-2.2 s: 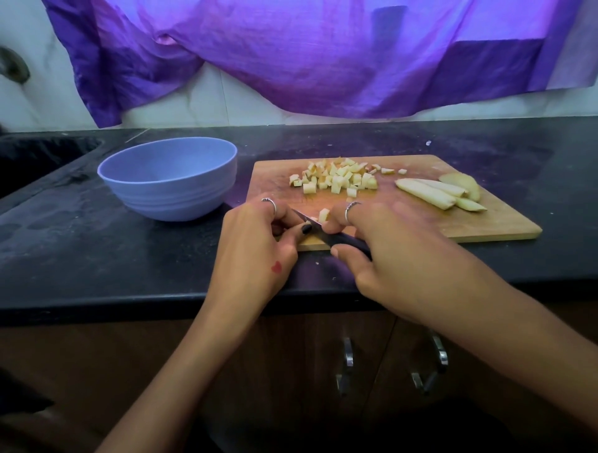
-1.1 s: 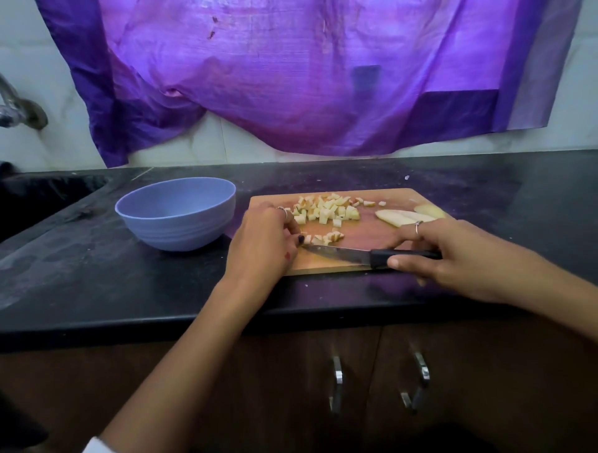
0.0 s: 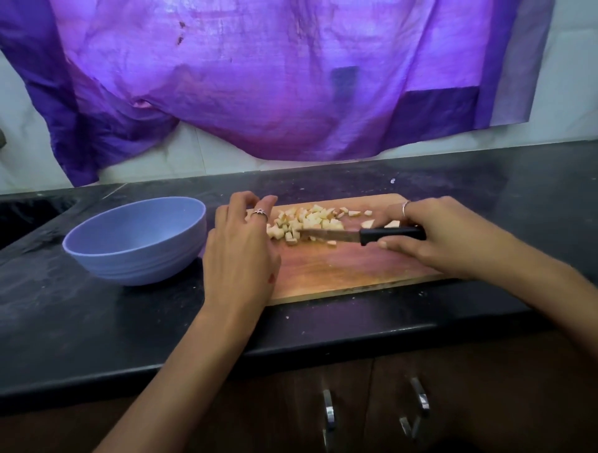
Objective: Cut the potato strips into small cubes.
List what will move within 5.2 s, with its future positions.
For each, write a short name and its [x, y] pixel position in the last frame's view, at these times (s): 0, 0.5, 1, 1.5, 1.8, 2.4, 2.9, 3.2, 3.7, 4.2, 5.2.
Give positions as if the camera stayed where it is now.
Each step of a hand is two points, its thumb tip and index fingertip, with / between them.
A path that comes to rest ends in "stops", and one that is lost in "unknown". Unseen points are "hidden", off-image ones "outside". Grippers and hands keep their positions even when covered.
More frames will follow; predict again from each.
black-handled knife: [361, 236] [428, 179] [430, 183] [429, 183] [438, 180] [341, 237] [309, 252] [306, 242] [304, 242] [307, 242] [323, 250]
long potato slice: [369, 224] [369, 224] [395, 235] [370, 208] [347, 224] [288, 265] stops
left hand: [256, 237]/[267, 191] [346, 226]/[367, 203] [419, 242]/[382, 238] [361, 209]/[376, 193] [302, 222]/[346, 194] [309, 281]/[276, 243] [310, 274]/[273, 235] [311, 272]/[274, 242] [311, 272]/[276, 249] [311, 272]/[276, 252] [314, 271]/[278, 257]
right hand: [374, 246]/[366, 235] [436, 193]/[434, 195] [437, 196]/[435, 198] [440, 197]/[434, 196] [446, 193]/[439, 193] [343, 242]/[320, 222] [307, 242]/[296, 248] [304, 230]/[289, 233] [301, 228]/[275, 234] [303, 227]/[276, 232] [317, 239]/[293, 246]

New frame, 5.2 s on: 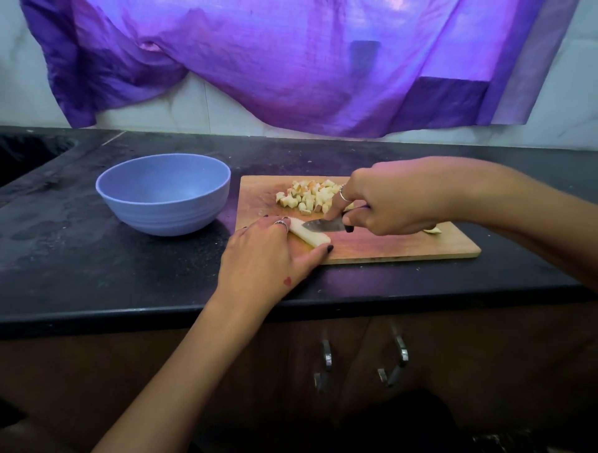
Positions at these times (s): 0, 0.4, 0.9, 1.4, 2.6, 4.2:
black-handled knife: [345, 222] [352, 225] [373, 259] hidden [313, 223] [343, 247]
thin tapered potato strip: hidden hidden [314, 225] [323, 220] hidden [334, 217]
left hand: [333, 241]/[296, 224] [332, 243]/[295, 221] [331, 242]/[297, 232] [329, 243]/[295, 220] [327, 241]/[293, 227] [334, 249]/[301, 210]
right hand: [341, 212]/[316, 216] [352, 219]/[327, 226] [374, 256]/[345, 242] [355, 248]/[327, 212] [316, 217]/[333, 226] [348, 251]/[370, 266]

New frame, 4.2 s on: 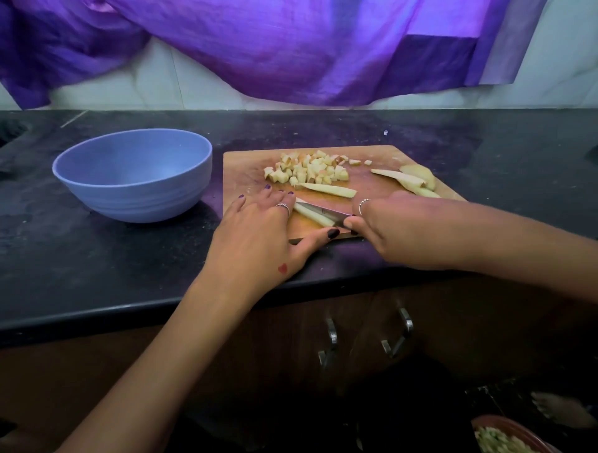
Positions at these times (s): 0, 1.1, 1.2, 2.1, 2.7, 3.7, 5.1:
black-handled knife: [344, 219] [330, 211] [342, 208] [361, 197] [343, 201] stops
long potato slice: [313, 216] [298, 211] [294, 200] [301, 201] [297, 202] stops
thin pale potato strip: hidden [316, 195] [326, 190] [347, 179] stops
left hand: [334, 222]/[294, 183] [313, 207]/[291, 164] [303, 206]/[296, 177] [292, 209]/[282, 208] [289, 209]/[283, 209] [290, 209]/[284, 211] [293, 205]/[282, 215]
right hand: [349, 224]/[374, 238] [328, 214]/[330, 210] [338, 206]/[345, 207] [360, 193]/[371, 210] [340, 194]/[347, 199] [343, 191]/[356, 206] [341, 197]/[352, 212]

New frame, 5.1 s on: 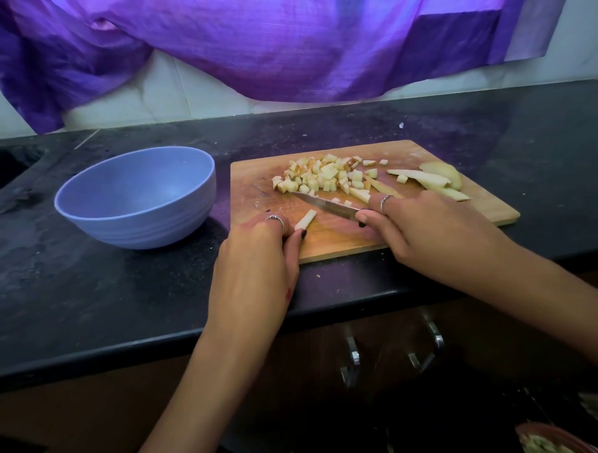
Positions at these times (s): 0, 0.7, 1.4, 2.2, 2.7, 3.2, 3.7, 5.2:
black-handled knife: [358, 215] [352, 219] [347, 214] [344, 222] [333, 229] [333, 228] [340, 233] [327, 241]
long potato slice: [306, 220] [303, 222] [301, 224] [298, 226] [296, 228] [296, 229] [296, 230] hidden
left hand: [303, 220]/[293, 231] [303, 221]/[294, 226] [302, 221]/[292, 219] [295, 226]/[289, 226] [293, 223]/[293, 223] [288, 228]/[291, 226] [288, 229]/[291, 225] [280, 228]/[280, 228]
right hand: [354, 211]/[369, 224] [348, 209]/[363, 220] [338, 204]/[357, 219] [337, 211]/[355, 237] [325, 216]/[355, 240] [324, 216]/[349, 242] [332, 222]/[367, 252] [314, 235]/[350, 255]

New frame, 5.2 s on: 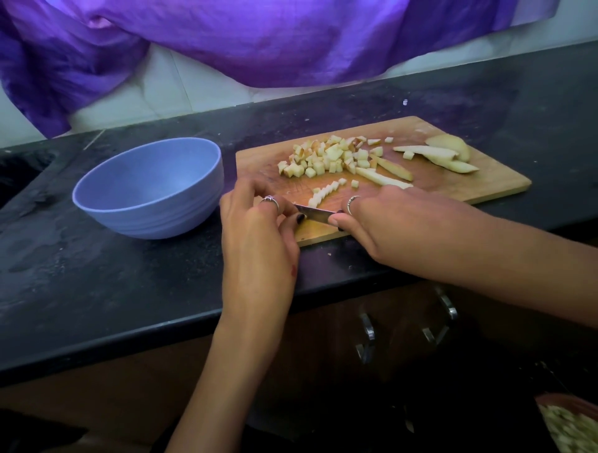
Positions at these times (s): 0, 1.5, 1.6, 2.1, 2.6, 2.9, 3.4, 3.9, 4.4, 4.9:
black-handled knife: [336, 219] [393, 137] [396, 136] [419, 123] [395, 173] [389, 192] [376, 198] [377, 195] [380, 195] [362, 201]
thin pale potato strip: [383, 179] [383, 179] [383, 179] [388, 188] [327, 208] [322, 209] [321, 208] [320, 209] stops
left hand: [289, 211]/[289, 211] [305, 158]/[298, 146] [350, 157]/[336, 159] [395, 174]/[380, 193] [330, 216]/[312, 225] [324, 220]/[309, 228] [325, 220]/[311, 233] stops
right hand: [323, 214]/[359, 232] [402, 126]/[397, 139] [408, 126]/[402, 142] [438, 121]/[425, 132] [408, 177]/[396, 166] [399, 191]/[363, 175] [392, 191]/[362, 190] [388, 193]/[348, 184] [396, 188]/[346, 174] [372, 194]/[342, 195]

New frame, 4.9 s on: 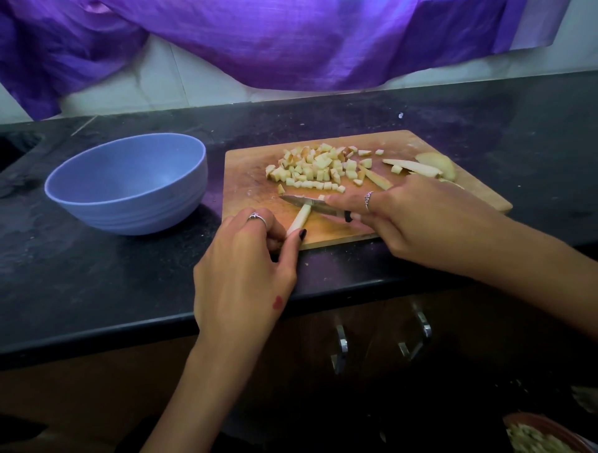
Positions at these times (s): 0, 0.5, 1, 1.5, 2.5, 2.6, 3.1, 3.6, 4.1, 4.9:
black-handled knife: [344, 213] [352, 215] [367, 219] [335, 222] [316, 221] [321, 225] [336, 234] [334, 230] [314, 238] [324, 243]
thin pale potato strip: [299, 219] [299, 220] [299, 221] [300, 224] [297, 227] [297, 223] [296, 229] [294, 230] [290, 230] hidden
left hand: [303, 226]/[287, 242] [302, 228]/[286, 243] [301, 226]/[285, 242] [300, 225]/[287, 243] [295, 224]/[286, 242] [295, 222]/[282, 237] [291, 227]/[289, 234] [292, 227]/[284, 243] [286, 229]/[283, 235] [283, 229]/[283, 238]
right hand: [354, 207]/[324, 205] [358, 211]/[322, 190] [371, 216]/[333, 197] [342, 212]/[307, 192] [317, 215]/[299, 199] [320, 224]/[306, 206] [342, 224]/[310, 201] [336, 229]/[316, 212] [317, 248]/[291, 222] [327, 248]/[295, 212]

